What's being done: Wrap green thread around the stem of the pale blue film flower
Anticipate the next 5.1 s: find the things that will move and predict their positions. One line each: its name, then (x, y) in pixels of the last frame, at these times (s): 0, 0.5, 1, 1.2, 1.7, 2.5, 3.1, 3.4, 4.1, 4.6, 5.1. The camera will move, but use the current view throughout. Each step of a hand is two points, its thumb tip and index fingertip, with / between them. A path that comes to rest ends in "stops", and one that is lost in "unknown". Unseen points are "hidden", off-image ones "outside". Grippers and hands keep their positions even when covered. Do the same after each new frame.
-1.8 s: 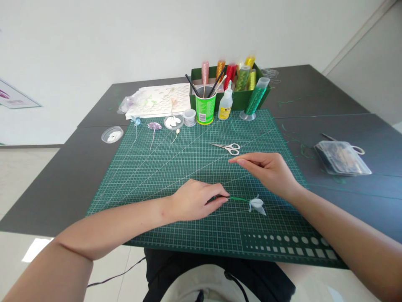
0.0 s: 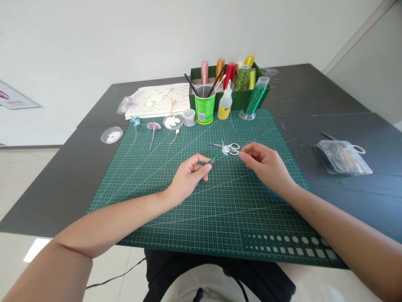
pale blue film flower with green-wrapped stem: (217, 157) (216, 156) (215, 154) (215, 155) (216, 154) (227, 179) (239, 202) (239, 197) (230, 172) (221, 158) (224, 162)
thin green thread: (237, 154) (254, 142) (227, 175) (256, 145) (248, 142) (235, 158) (224, 171) (225, 173) hidden hidden hidden
left hand: (213, 165)/(211, 165) (214, 165)/(211, 165) (212, 163)/(210, 163) (213, 163)/(210, 164) (213, 163)/(211, 163) (222, 183)/(222, 183) (226, 203)/(229, 204) (225, 198)/(226, 197) (220, 179)/(222, 177) (215, 167)/(215, 165) (219, 172)/(219, 169)
right hand: (238, 154)/(241, 158) (259, 147)/(262, 145) (231, 172)/(228, 177) (260, 141)/(257, 149) (256, 145)/(249, 144) (236, 185)/(220, 184) (236, 173)/(222, 170) (233, 172)/(222, 173) (234, 160)/(240, 165) (242, 158)/(235, 151) (221, 182)/(210, 164)

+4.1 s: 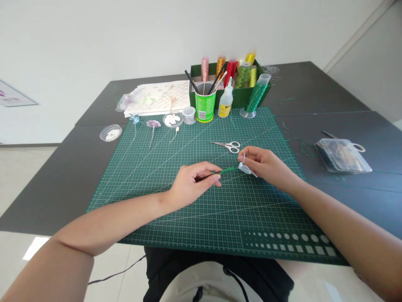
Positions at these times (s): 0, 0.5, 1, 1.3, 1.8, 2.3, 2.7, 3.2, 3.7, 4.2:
pale blue film flower with green-wrapped stem: (231, 169) (221, 155) (225, 160) (226, 163) (228, 164) (229, 162) (229, 162) (232, 167) (233, 169) (231, 166)
left hand: (221, 176)/(223, 175) (215, 164)/(216, 163) (219, 170)/(219, 167) (220, 173)/(220, 172) (223, 176)/(221, 160) (221, 171)/(223, 164) (222, 168)/(224, 180) (227, 173)/(227, 181) (225, 175)/(226, 180) (225, 174)/(226, 175)
right hand: (235, 158)/(240, 163) (242, 156)/(236, 149) (221, 180)/(210, 162) (217, 178)/(215, 176) (222, 169)/(221, 173) (222, 168)/(222, 174) (221, 168)/(223, 176) (224, 169)/(224, 170) (222, 170)/(226, 172) (223, 170)/(238, 178)

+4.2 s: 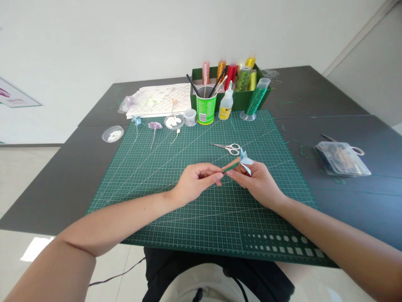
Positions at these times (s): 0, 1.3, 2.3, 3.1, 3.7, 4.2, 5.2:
pale blue film flower with green-wrapped stem: (231, 168) (230, 186) (236, 179) hidden hidden hidden hidden
left hand: (224, 176)/(226, 177) (218, 200)/(221, 191) (213, 182)/(220, 191) unknown
right hand: (223, 172)/(237, 180) (228, 195)/(220, 192) (233, 188)/(256, 190) unknown

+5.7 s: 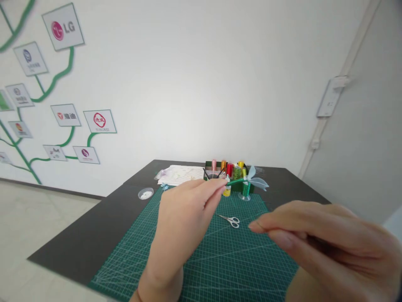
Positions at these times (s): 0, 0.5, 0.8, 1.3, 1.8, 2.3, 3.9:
pale blue film flower with green-wrapped stem: (237, 181) (241, 210) (254, 235) (257, 242) (255, 240) (242, 197) (231, 180)
thin green thread: (258, 224) (267, 196) (264, 177) (258, 177) (240, 176) hidden (266, 210)
left hand: (220, 187)/(225, 184) (226, 213)/(229, 212) (231, 229)/(240, 229) (234, 237)/(241, 236) (234, 233)/(234, 234) (211, 199)/(227, 196) (214, 182)/(224, 182)
right hand: (266, 222)/(254, 227) (272, 201)/(262, 196) (268, 182)/(251, 174) (255, 181)/(248, 176) (243, 181)/(232, 176) (232, 196)/(220, 203) (278, 212)/(256, 217)

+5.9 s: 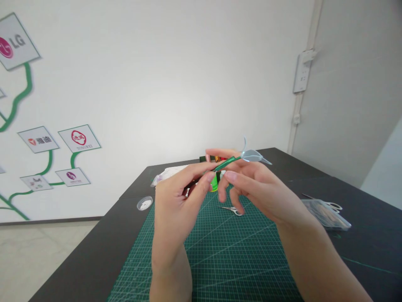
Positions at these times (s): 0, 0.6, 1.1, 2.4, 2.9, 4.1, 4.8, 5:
pale blue film flower with green-wrapped stem: (228, 163) (232, 155) (236, 155) (237, 156) (223, 148) (245, 205) (261, 212) (230, 173)
thin green thread: hidden hidden hidden hidden (220, 169) (243, 155) (232, 156) hidden
left hand: (209, 173)/(218, 165) (219, 168)/(218, 160) (220, 169)/(223, 158) (222, 172)/(224, 157) (211, 165)/(215, 155) (227, 205)/(235, 206) (233, 214)/(241, 214) (204, 191)/(213, 182)
right hand: (220, 171)/(204, 157) (223, 163)/(223, 163) (225, 161)/(230, 165) (225, 166)/(230, 169) (225, 173)/(223, 175) (245, 155)/(243, 154) (232, 156)/(227, 156) unknown

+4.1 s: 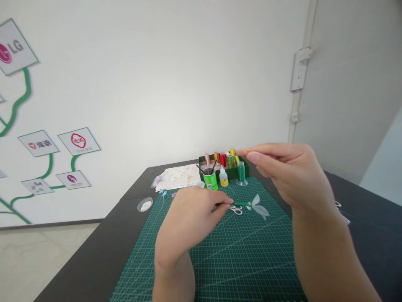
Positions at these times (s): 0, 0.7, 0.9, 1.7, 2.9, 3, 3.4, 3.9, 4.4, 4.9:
pale blue film flower with green-wrapped stem: (243, 204) (257, 211) (225, 172) (204, 145) (233, 145) (235, 144) (237, 145) (229, 151) (236, 153) (242, 159)
thin green thread: (239, 154) (229, 155) hidden hidden hidden hidden hidden hidden hidden hidden
left hand: (225, 204)/(233, 205) (230, 213)/(238, 212) (201, 190)/(210, 182) (192, 165)/(196, 149) (219, 163)/(228, 146) (222, 161)/(231, 146) (225, 160)/(224, 147) (220, 158)/(235, 165) (225, 164)/(230, 171) (227, 168)/(230, 175)
right hand: (242, 154)/(239, 153) (229, 156)/(225, 156) unknown

